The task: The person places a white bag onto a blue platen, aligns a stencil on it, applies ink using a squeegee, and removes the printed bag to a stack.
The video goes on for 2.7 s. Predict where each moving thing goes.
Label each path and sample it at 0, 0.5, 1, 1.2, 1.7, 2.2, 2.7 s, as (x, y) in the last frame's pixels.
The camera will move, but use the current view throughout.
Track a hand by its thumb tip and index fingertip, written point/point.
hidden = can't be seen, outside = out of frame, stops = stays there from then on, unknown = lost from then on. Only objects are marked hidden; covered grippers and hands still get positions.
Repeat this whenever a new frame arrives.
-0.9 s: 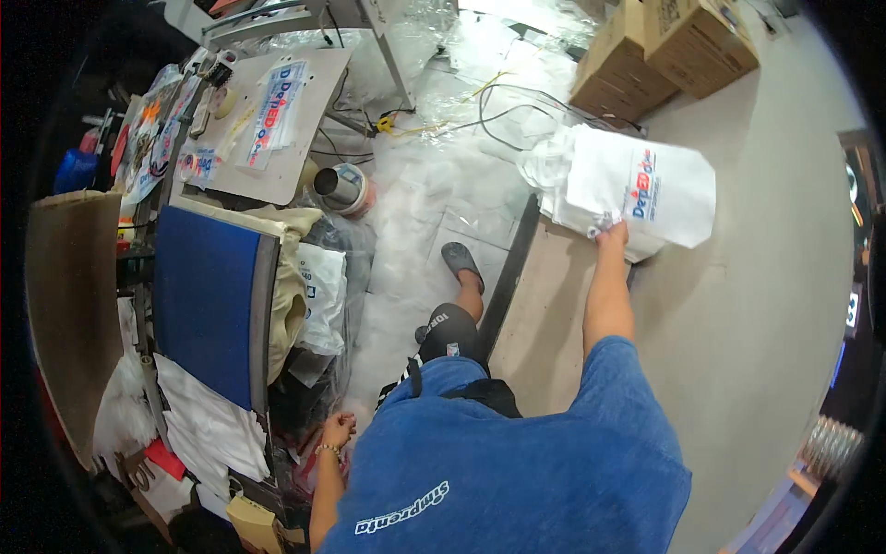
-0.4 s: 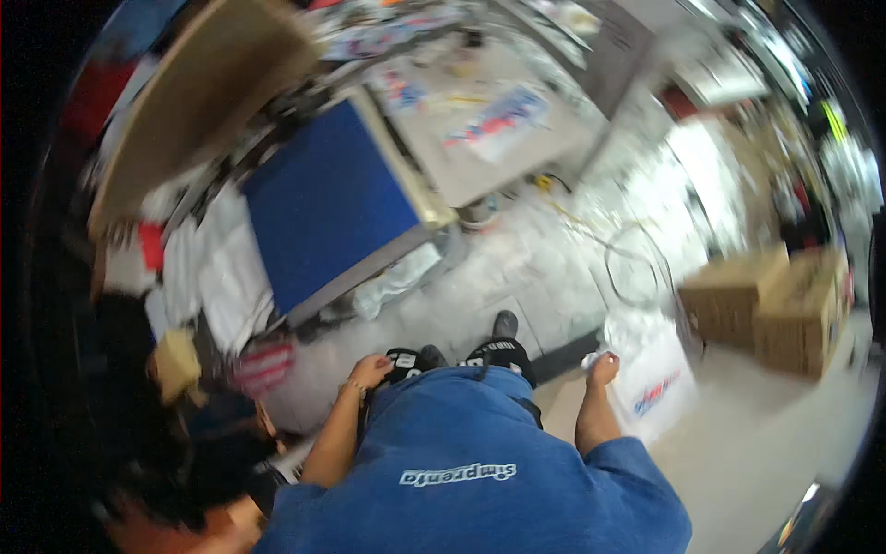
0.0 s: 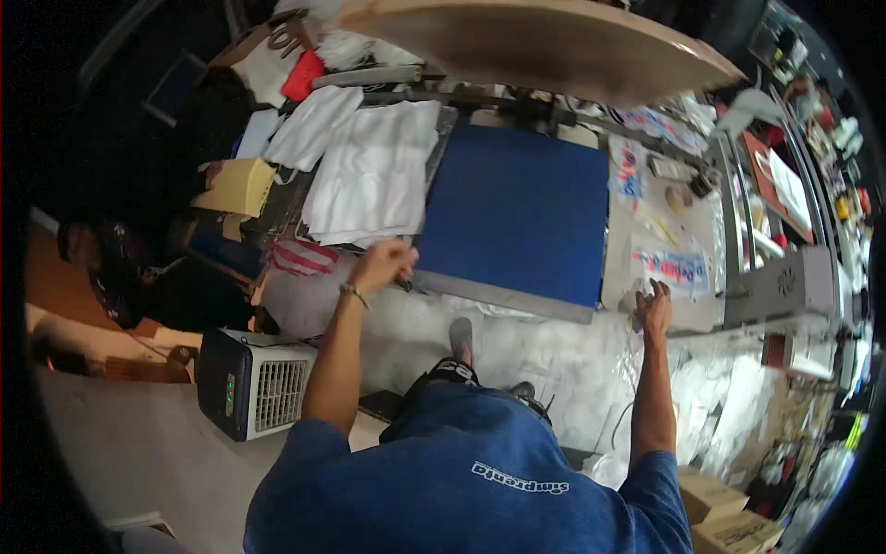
plain white bag: (374, 169) (395, 182) (378, 181) (374, 169) (316, 237) (358, 311) (412, 267)
left hand: (411, 251)/(406, 263) (343, 180)/(326, 182) (314, 175)/(305, 171) (312, 167)/(304, 163) (283, 278)/(278, 278) (322, 322)/(315, 318) (397, 276)/(402, 261)
right hand: (636, 292)/(651, 277) (640, 271)/(662, 264) (634, 256)/(649, 266) (633, 262)/(648, 262) (626, 250)/(645, 249) (634, 241)/(645, 243) (630, 252)/(643, 248)

